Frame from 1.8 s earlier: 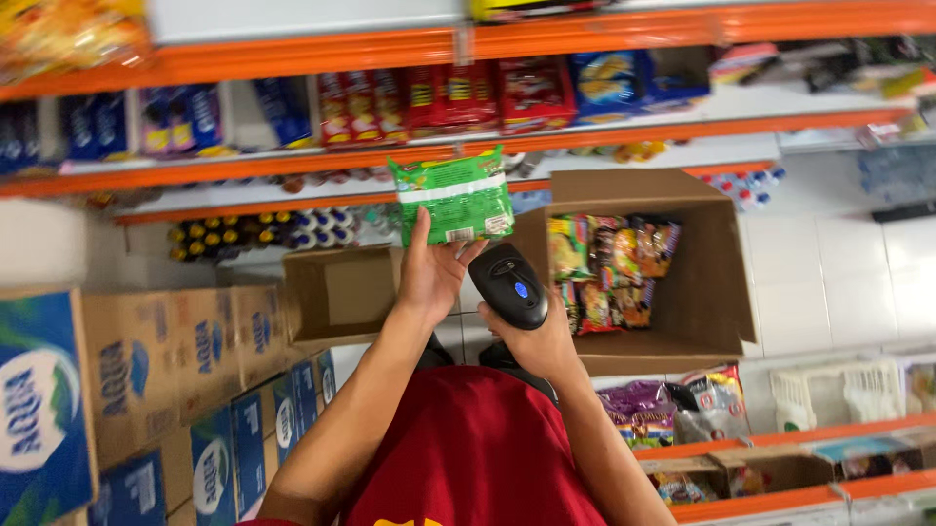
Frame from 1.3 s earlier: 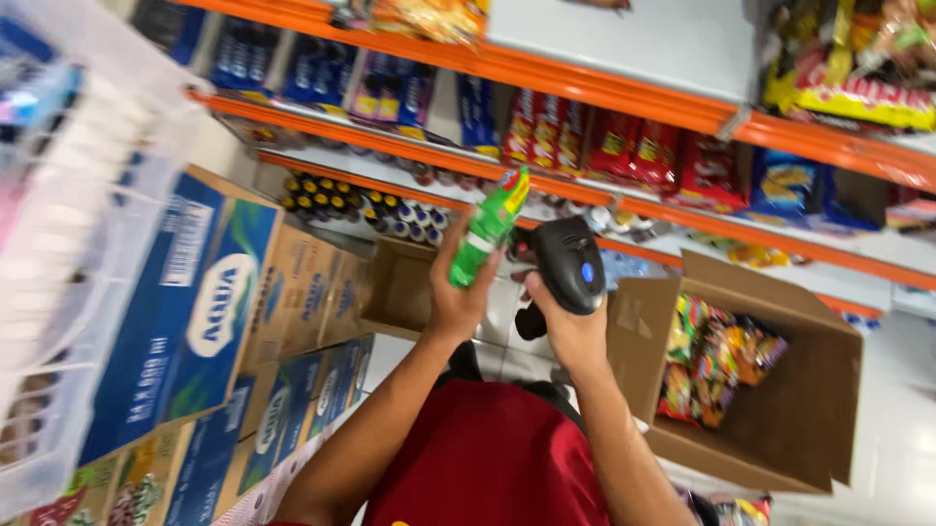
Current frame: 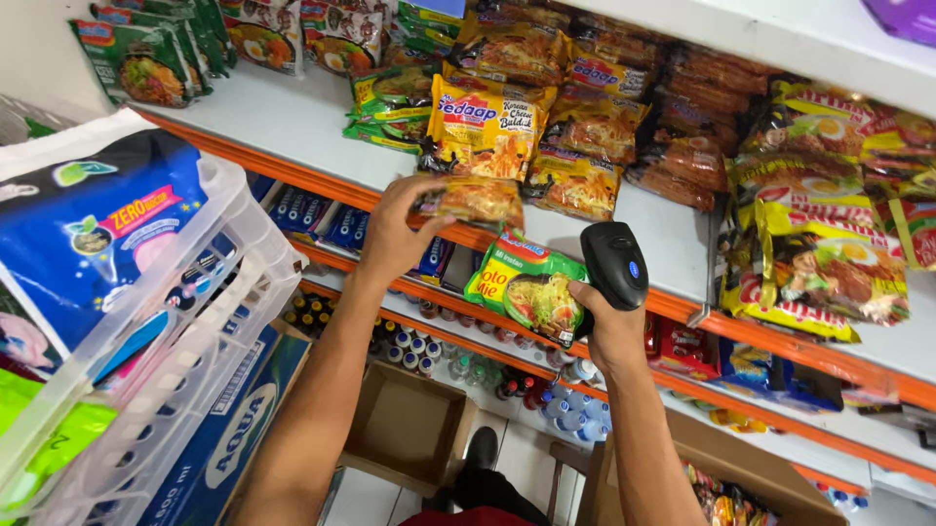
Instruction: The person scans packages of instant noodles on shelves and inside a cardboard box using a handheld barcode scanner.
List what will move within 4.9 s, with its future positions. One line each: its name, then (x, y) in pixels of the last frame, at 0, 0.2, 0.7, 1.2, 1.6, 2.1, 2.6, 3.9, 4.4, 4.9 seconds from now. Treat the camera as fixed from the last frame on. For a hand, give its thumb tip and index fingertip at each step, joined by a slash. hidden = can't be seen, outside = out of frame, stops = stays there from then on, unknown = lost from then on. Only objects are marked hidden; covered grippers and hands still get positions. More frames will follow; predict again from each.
black handheld barcode scanner: (614, 264) (596, 239) (558, 229) (563, 218) (660, 213) (707, 183) (701, 178) (737, 231) (723, 222) (490, 164)
green Soto Mie noodle packet: (529, 288) (517, 271) (509, 300) (496, 272) (568, 257) (612, 202) (610, 199) (655, 244) (637, 241) (385, 178)
yellow Sedaap Buldak noodle packet: (472, 202) (465, 170) (468, 218) (458, 221) (531, 190) (570, 146) (566, 148) (593, 183) stops
yellow Sedaap Buldak noodle packet: (487, 129) (487, 129) (487, 129) (487, 129) (487, 129) (487, 129) (487, 129) (589, 118) (600, 131) (600, 131)
left hand: (450, 218)/(443, 183) (451, 186)/(433, 153) (430, 205)/(421, 205) (444, 249)/(430, 182) (515, 245)/(516, 191) (556, 206)/(570, 157) (556, 216)/(563, 179) (566, 126)/(536, 91) (536, 163)/(521, 119) (375, 182)/(346, 157)
right hand: (573, 290)/(593, 257) (560, 267)/(577, 232) (544, 267)/(539, 234) (542, 246)/(539, 221) (627, 242)/(645, 194) (668, 195)/(682, 179) (662, 189)/(675, 172) (713, 237)/(694, 223) (692, 234)/(671, 218) (461, 181)/(469, 166)

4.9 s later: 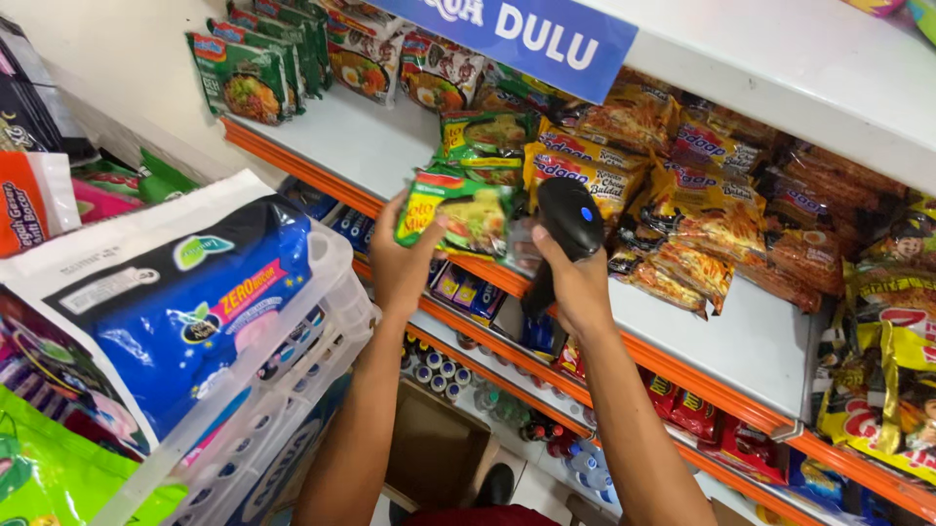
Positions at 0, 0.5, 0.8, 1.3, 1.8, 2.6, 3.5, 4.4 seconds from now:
black handheld barcode scanner: (570, 221) (551, 235) (558, 233) (568, 229) (667, 472) outside outside outside
green Soto Mie noodle packet: (456, 215) (444, 192) (448, 205) (495, 175) stops
left hand: (447, 220)/(421, 186) (433, 182)/(416, 162) (451, 229)/(414, 176) (455, 233)/(409, 196) (615, 486)/(635, 459) outside outside outside
right hand: (536, 234)/(546, 217) (524, 255)/(521, 239) (531, 251)/(526, 240) (536, 256)/(541, 237) (632, 474)/(643, 461) outside outside outside

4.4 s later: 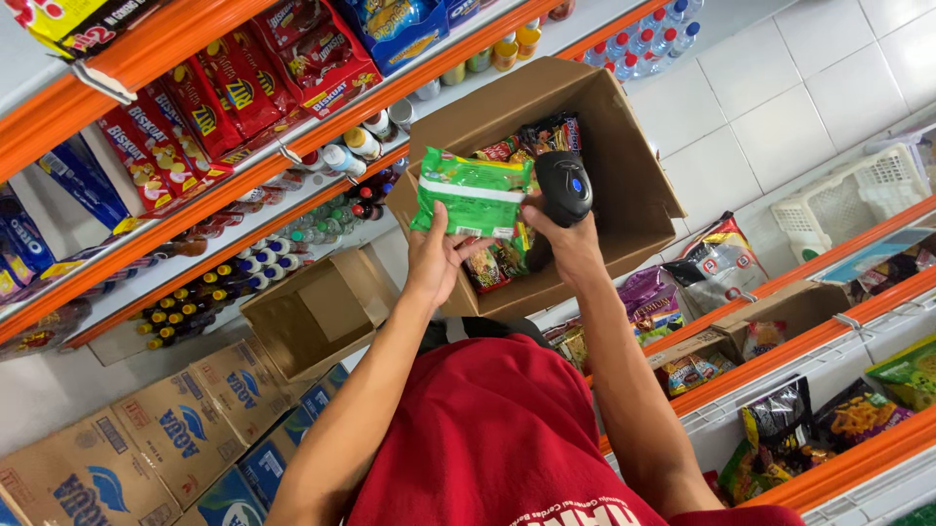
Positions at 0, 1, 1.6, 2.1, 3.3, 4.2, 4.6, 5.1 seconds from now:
black handheld barcode scanner: (563, 187) (502, 236) (502, 227) (274, 278) outside outside outside outside
green Soto Mie noodle packet: (472, 196) (429, 169) (393, 239) (160, 385) outside outside outside outside
left hand: (436, 203)/(458, 192) (415, 197)/(433, 182) (404, 264)/(381, 236) (175, 420)/(77, 382) outside outside outside outside
right hand: (525, 214)/(533, 195) (483, 264)/(491, 256) (462, 259)/(474, 218) (261, 340)/(255, 272) outside outside outside outside

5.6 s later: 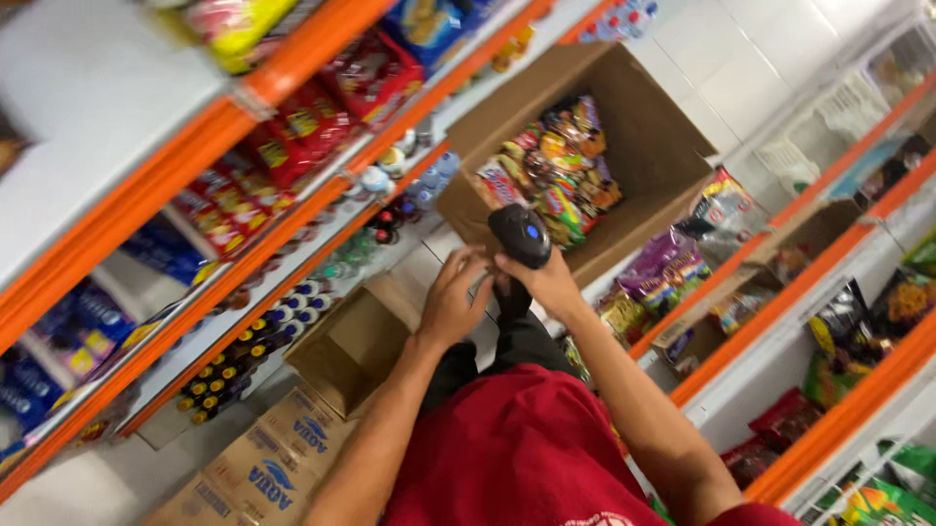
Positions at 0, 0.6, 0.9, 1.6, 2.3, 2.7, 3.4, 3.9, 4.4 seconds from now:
black handheld barcode scanner: (521, 235) (556, 172) (552, 177) (604, 141) (607, 165) (614, 170) (612, 149) (615, 152) (619, 154)
green Soto Mie noodle packet: (563, 216) (563, 216) (581, 148) (528, 163) (512, 198) (524, 225) (549, 239) (523, 212) (514, 198)
left hand: (487, 278)/(486, 258) (558, 238)/(543, 209) (573, 234)/(554, 202) (503, 194)/(509, 184) (472, 218)/(486, 205) (488, 235)/(470, 202) (523, 244)/(490, 198) (501, 233)/(438, 187) (503, 226)/(431, 177)
right hand: (496, 261)/(500, 249) (561, 197)/(574, 173) (561, 196)/(571, 174) (577, 177)/(579, 167) (568, 213)/(579, 177) (582, 227)/(589, 187) (570, 193)/(582, 169) (578, 198)/(585, 167) (579, 199)/(587, 164)

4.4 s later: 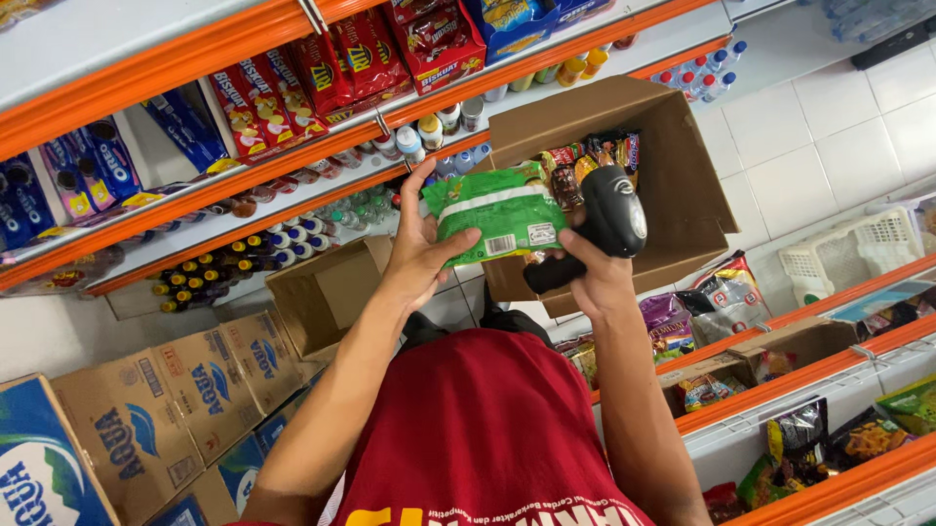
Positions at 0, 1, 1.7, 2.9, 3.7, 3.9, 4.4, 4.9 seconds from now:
black handheld barcode scanner: (613, 212) (512, 248) (496, 176) outside outside outside outside outside
green Soto Mie noodle packet: (494, 213) (441, 179) (400, 220) outside outside outside outside outside
left hand: (478, 235)/(433, 164) (447, 225)/(427, 186) (401, 266)/(388, 232) outside outside outside outside (6, 242)/outside
right hand: (562, 238)/(582, 209) (508, 289)/(511, 271) (453, 235)/(476, 196) outside outside outside outside (38, 210)/outside

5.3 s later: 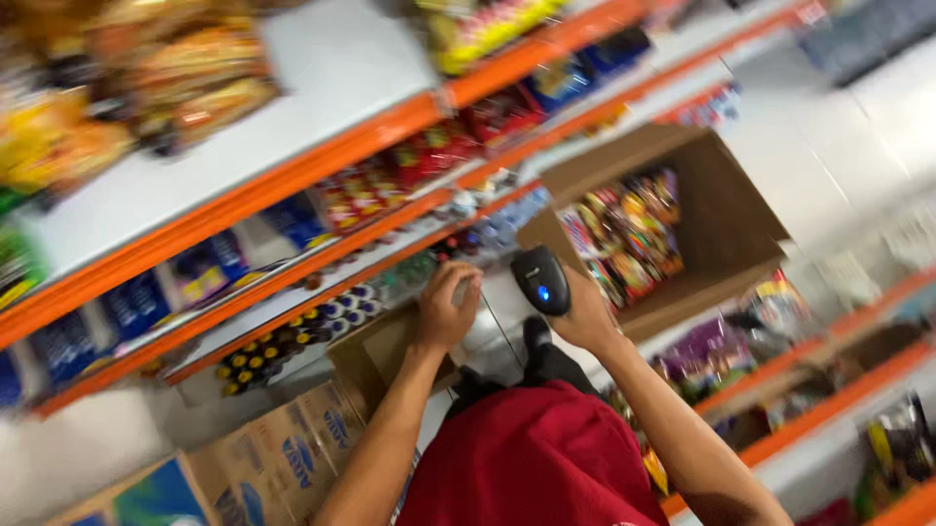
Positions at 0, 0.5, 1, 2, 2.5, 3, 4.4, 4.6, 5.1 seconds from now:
black handheld barcode scanner: (541, 281) (674, 197) (646, 168) (652, 172) (660, 163) (704, 177) (724, 161) (696, 167) (715, 190)
dark and white noodle packet with egg picture: hidden (654, 159) (654, 159) (654, 159) (648, 158) (667, 186) (699, 167) (668, 162) (684, 155)
left hand: (478, 279)/(475, 274) (619, 246)/(615, 220) (613, 245)/(606, 225) (609, 241)/(600, 228) (608, 242)/(606, 196) (640, 217)/(624, 199) (658, 228)/(662, 203) (642, 212)/(631, 178) (621, 175)/(619, 170)
right hand: (545, 304)/(548, 276) (660, 216)/(664, 209) (660, 191)/(657, 164) (638, 194)/(640, 192) (630, 188)/(635, 177) (678, 188)/(672, 192) (694, 183)/(691, 167) (672, 190)/(669, 182) (679, 213)/(682, 200)

